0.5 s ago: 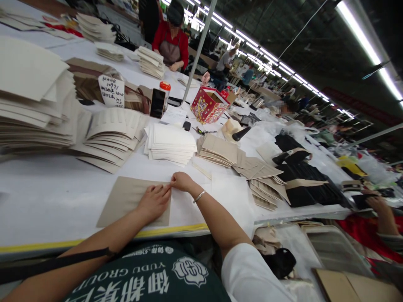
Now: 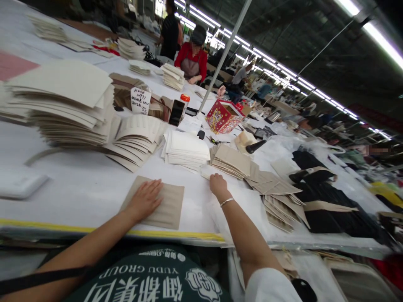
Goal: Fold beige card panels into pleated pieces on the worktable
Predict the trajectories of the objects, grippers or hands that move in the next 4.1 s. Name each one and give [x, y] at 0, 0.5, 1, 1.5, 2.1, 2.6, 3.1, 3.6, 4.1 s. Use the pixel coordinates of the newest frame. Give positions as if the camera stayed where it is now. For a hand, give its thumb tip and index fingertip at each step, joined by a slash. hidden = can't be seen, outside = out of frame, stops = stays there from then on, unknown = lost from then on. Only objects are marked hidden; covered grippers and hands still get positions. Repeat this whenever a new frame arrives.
beige ribbed card panel: [155, 203] [154, 203] [154, 202] [155, 202] [165, 202] [165, 202] [167, 202] [166, 201] [168, 199]
flat cream creasing tool: [207, 174] [165, 170] [182, 179] [184, 181] [197, 191] [178, 190] [170, 198] [162, 206] [197, 192]
left hand: [162, 199]/[164, 186] [150, 200]/[149, 187] [150, 200]/[149, 187] [149, 200]/[149, 187] [158, 199]/[157, 186] [148, 201]/[153, 190] [146, 202]/[154, 191] [142, 200]/[151, 190] [171, 217]/[174, 200]
right hand: [215, 182]/[212, 180] [159, 170]/[158, 173] [174, 180]/[174, 182] [175, 183]/[175, 184] [192, 188]/[191, 194] [176, 187]/[174, 185] unknown

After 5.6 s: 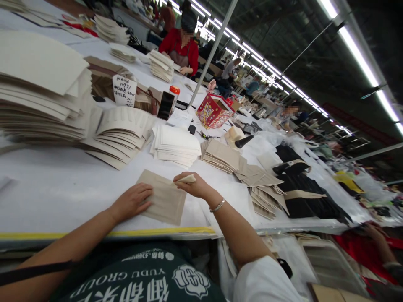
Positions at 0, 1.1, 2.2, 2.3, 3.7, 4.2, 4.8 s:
flat cream creasing tool: [186, 180] [186, 190] [187, 201] [186, 202] [154, 188] [175, 208] [179, 212]
left hand: [152, 203]/[154, 194] [150, 201]/[151, 193] [145, 200]/[148, 190] [145, 200]/[148, 189] [139, 202]/[144, 189] stops
right hand: [176, 183]/[172, 183] [180, 195]/[176, 196] [179, 206]/[176, 209] [175, 206]/[172, 208] [147, 197]/[147, 198] [166, 212]/[163, 213] [169, 217]/[167, 217]

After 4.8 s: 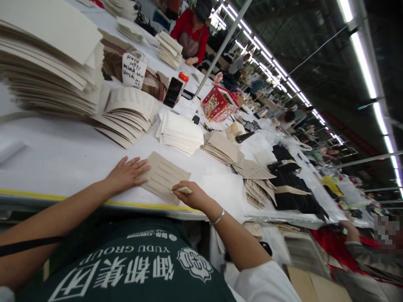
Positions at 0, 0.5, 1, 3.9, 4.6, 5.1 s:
beige ribbed card panel: [164, 178] [164, 182] [164, 178] [208, 144] [226, 143] [226, 143]
flat cream creasing tool: [183, 190] [183, 192] [174, 190] [231, 162] [210, 166] [211, 162]
cream slotted card panel: [132, 102] [132, 102] [132, 102] [132, 102] [132, 100] [147, 161]
left hand: [144, 178]/[150, 167] [143, 178]/[149, 167] [143, 176]/[149, 167] [152, 186]/[155, 168] [126, 110]/[125, 105] [118, 159]/[132, 156]
right hand: [173, 193]/[171, 194] [174, 199]/[171, 202] [162, 195]/[159, 196] [223, 158]/[221, 162] [210, 167]/[211, 165] [215, 166]/[211, 164]

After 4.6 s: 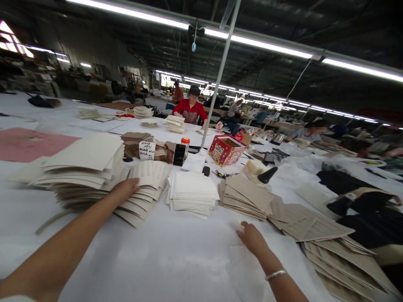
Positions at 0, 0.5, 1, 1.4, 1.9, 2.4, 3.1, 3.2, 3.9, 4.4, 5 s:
cream slotted card panel: [148, 174] [159, 240] [171, 261] [175, 260] [150, 250] stops
beige sheet with white underside: [192, 184] [192, 184] [196, 187] [191, 186] [169, 277] outside outside outside outside outside outside
translucent white backing paper: hidden hidden hidden hidden [179, 260] [179, 273] [179, 274] [179, 274] [261, 279] [290, 293] [290, 293]
left hand: [141, 186]/[142, 180] [127, 249]/[141, 241] [148, 265]/[155, 242] [150, 252]/[153, 235] [155, 270]/[159, 264] [139, 277]/[158, 266] [133, 272]/[159, 259] [137, 275]/[159, 261] unknown
right hand: [240, 230]/[242, 225] [246, 228]/[241, 225] [183, 191]/[183, 185] [189, 183]/[187, 188] [152, 286]/[151, 288] [151, 294]/[147, 299] [147, 299]/outside [148, 298]/outside [280, 260]/[277, 262] outside/[221, 276] outside/[215, 291]

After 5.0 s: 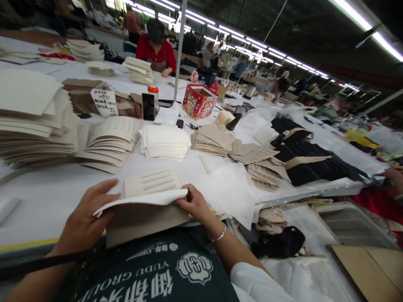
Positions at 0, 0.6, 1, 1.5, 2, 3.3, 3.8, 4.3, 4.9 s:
beige sheet with white underside: [145, 213] [152, 192] [148, 190] [147, 189] [149, 190] [149, 190] [148, 191] [150, 194] [150, 195]
left hand: [120, 205]/[120, 198] [140, 200]/[144, 195] [141, 197]/[136, 187] [137, 194]/[132, 192] [141, 197]/[135, 188] [141, 199]/[136, 190] unknown
right hand: [177, 202]/[180, 196] [182, 184]/[182, 179] [176, 184]/[180, 187] [171, 202]/[175, 203] [173, 207]/[180, 209] [178, 206]/[178, 206] [177, 206]/[177, 205] [177, 208]/[178, 208] [177, 208]/[178, 209]

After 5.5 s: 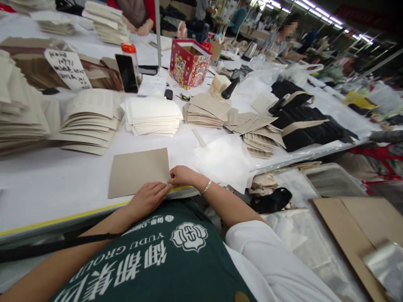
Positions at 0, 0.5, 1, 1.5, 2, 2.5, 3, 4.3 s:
left hand: [164, 198]/[171, 190] [167, 193]/[170, 189] [168, 191]/[174, 185] [168, 191]/[173, 185] [168, 190]/[172, 185] [166, 185]/[169, 184] [165, 180]/[166, 182] [164, 179]/[161, 177]
right hand: [170, 182]/[173, 181] [169, 172]/[173, 174] [168, 176]/[173, 178] [170, 176]/[174, 177] [169, 173]/[171, 174] [169, 167]/[170, 169] [168, 159]/[169, 161] [167, 152]/[166, 154]

